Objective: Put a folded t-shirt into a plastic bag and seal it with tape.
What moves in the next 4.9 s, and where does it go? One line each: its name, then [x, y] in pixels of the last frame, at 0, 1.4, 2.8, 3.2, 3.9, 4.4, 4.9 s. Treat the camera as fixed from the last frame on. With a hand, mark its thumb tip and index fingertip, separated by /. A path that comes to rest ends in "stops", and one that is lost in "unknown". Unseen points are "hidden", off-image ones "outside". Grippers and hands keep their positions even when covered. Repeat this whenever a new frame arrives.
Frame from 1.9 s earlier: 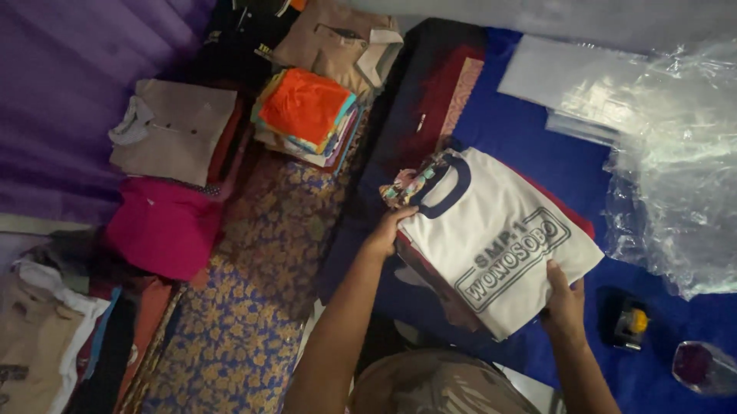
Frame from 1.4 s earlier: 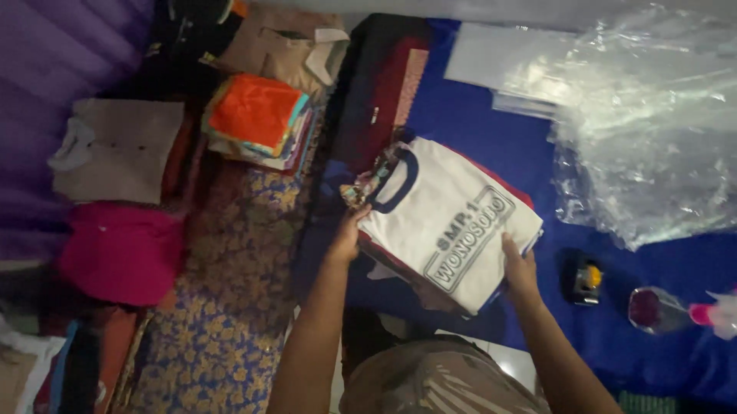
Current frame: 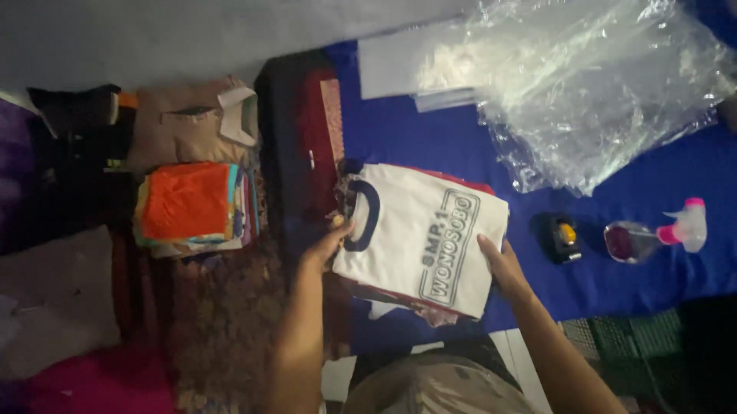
stack of folded shirts with white printed t-shirt on top: [420, 241] [397, 248] [419, 240] [418, 233] stops
clear plastic bag: hidden hidden hidden hidden [608, 101] [619, 77] [651, 30]
left hand: [352, 222]/[357, 224] [442, 342]/[442, 334] [415, 248]/[392, 217] [449, 239]/[429, 206] [449, 233]/[430, 201] [546, 179]/[544, 143] [582, 70]/[575, 69]
right hand: [480, 239]/[476, 233] [371, 190]/[371, 169] [451, 220]/[471, 202] [513, 191]/[527, 182] [594, 183]/[604, 185] [602, 136]/[608, 127] [548, 153]/[573, 133]

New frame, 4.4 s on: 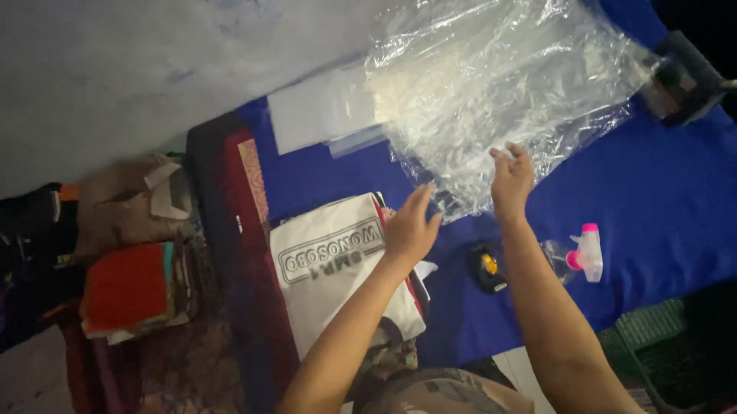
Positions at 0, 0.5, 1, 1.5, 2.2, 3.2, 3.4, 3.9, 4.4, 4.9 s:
clear plastic bag: [501, 98] [507, 55] [351, 112] [305, 193] [297, 210] [290, 204] [301, 195] [302, 188] [301, 195] [308, 151]
left hand: [441, 215]/[429, 182] [453, 103]/[451, 101] [291, 188]/[288, 177] [343, 305]/[333, 283] [255, 297]/[242, 283] [232, 279]/[227, 271] [246, 271]/[233, 260] [240, 276]/[230, 277] [244, 285]/[225, 285] [244, 229]/[255, 230]
right hand: [499, 156]/[505, 145] [454, 180]/[477, 155] [448, 186]/[473, 158] [394, 231]/[398, 226] [333, 321]/[325, 292] [375, 249]/[375, 241] [386, 245]/[395, 230] [400, 239]/[405, 219] [393, 255]/[394, 223] [381, 196]/[380, 182]

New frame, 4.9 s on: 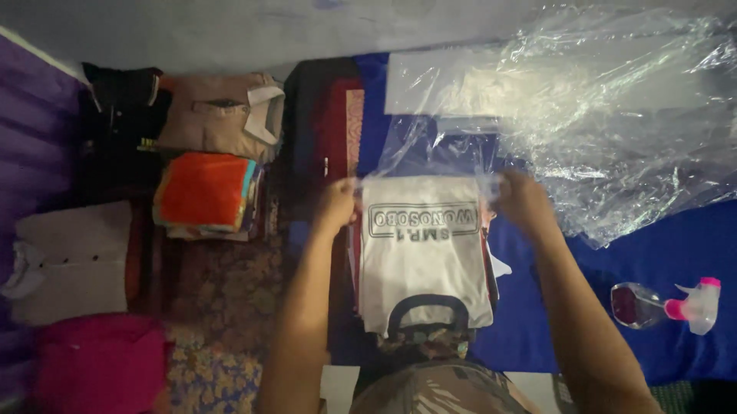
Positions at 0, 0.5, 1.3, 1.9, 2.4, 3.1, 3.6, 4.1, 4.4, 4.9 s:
stack of folded shirts with white printed t-shirt on top: [424, 255] [424, 255] [424, 255] [424, 255] [415, 283] [407, 275] [404, 275] [409, 286] stops
clear plastic bag: [443, 121] [404, 92] [411, 120] [396, 130] [389, 127] [389, 129] [388, 139] [379, 139] [367, 142] [361, 147]
left hand: [351, 176]/[356, 181] [310, 138]/[302, 108] [355, 187]/[342, 162] [354, 176]/[350, 172] [346, 165]/[343, 160] [347, 179]/[343, 174] [347, 212]/[348, 210] [341, 218]/[341, 208] [355, 233]/[354, 218] [344, 240]/[335, 224]
right hand: [500, 185]/[500, 172] [496, 137]/[492, 112] [437, 172]/[455, 144] [361, 240]/[368, 206] [359, 231]/[377, 207] [359, 229]/[369, 206] [361, 231]/[364, 212] [363, 228]/[369, 218] [360, 227]/[359, 215] [361, 227]/[367, 206]

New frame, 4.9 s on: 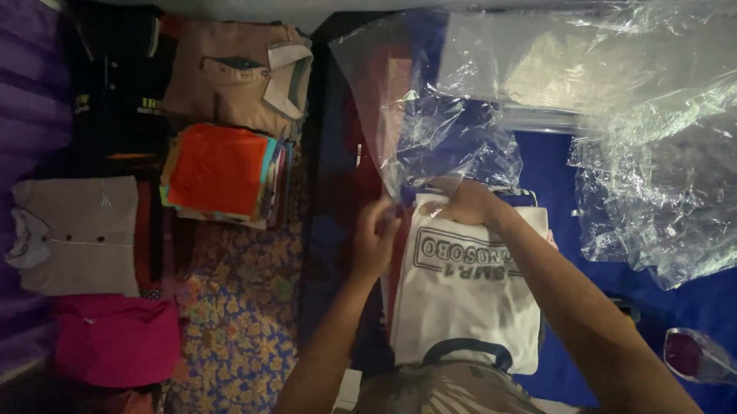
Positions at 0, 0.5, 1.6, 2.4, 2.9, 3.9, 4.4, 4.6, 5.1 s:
clear plastic bag: [435, 109] [433, 112] [419, 109] [426, 109] [418, 110] stops
left hand: [402, 226]/[391, 201] [414, 219]/[401, 192] [394, 202]/[403, 199] [371, 211]/[383, 216] [381, 208]/[394, 194] [410, 203]/[418, 186] [430, 241]/[433, 220] [413, 221]/[392, 195] [421, 221]/[412, 204]
right hand: [424, 215]/[430, 183] [427, 217]/[428, 184] [417, 217]/[436, 205] [425, 226]/[438, 190] [434, 240]/[442, 209] [431, 226]/[438, 199] [432, 217]/[440, 186] [429, 218]/[436, 194] [435, 211]/[442, 188]

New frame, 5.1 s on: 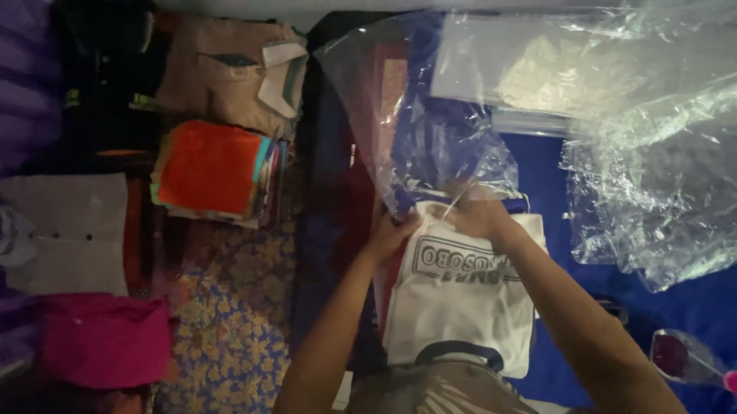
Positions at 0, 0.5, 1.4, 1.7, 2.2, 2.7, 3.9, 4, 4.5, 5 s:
stack of folded shirts with white printed t-shirt on top: [461, 285] [464, 283] [467, 285] [482, 285] [482, 285] [492, 285] stops
clear plastic bag: [417, 113] [432, 110] [454, 116] [483, 113] [519, 125] [518, 122] [515, 126] [514, 124] [509, 122] [507, 125]
left hand: [419, 221]/[410, 204] [421, 215]/[399, 184] [422, 212]/[394, 181] [438, 216]/[404, 189] [566, 278]/[565, 238] [521, 247]/[518, 231] [408, 222]/[414, 196] [403, 217]/[410, 191] [399, 219]/[397, 222] [399, 235]/[398, 234]
right hand: [434, 210]/[441, 187] [502, 228]/[504, 217] [544, 218]/[557, 221] [561, 228]/[573, 226] [576, 229]/[584, 235] [571, 248]/[575, 250] [566, 259]/[572, 257] [565, 258]/[571, 256] [568, 251]/[573, 257] [568, 260]/[573, 262]

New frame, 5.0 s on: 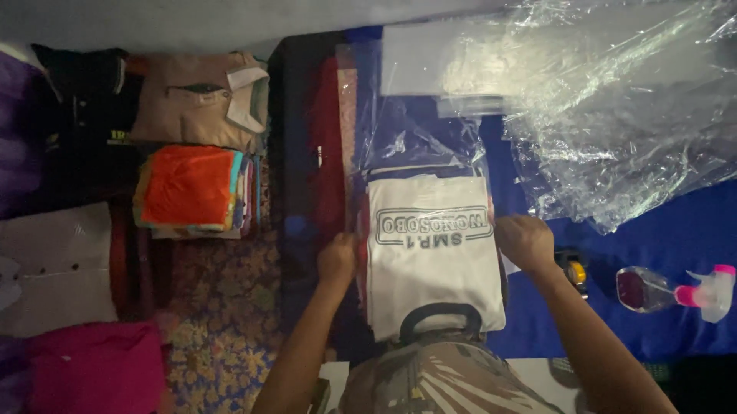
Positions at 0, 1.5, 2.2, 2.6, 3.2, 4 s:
left hand: [353, 238]/[353, 239] [379, 246]/[381, 225] [407, 231]/[414, 219] [362, 213]/[363, 192] [348, 219]/[349, 206] [350, 223]/[350, 219]
right hand: [498, 228]/[502, 229] [435, 241]/[438, 224] [444, 221]/[444, 204] [458, 217]/[454, 204] [471, 212]/[469, 202] [488, 224]/[495, 224]

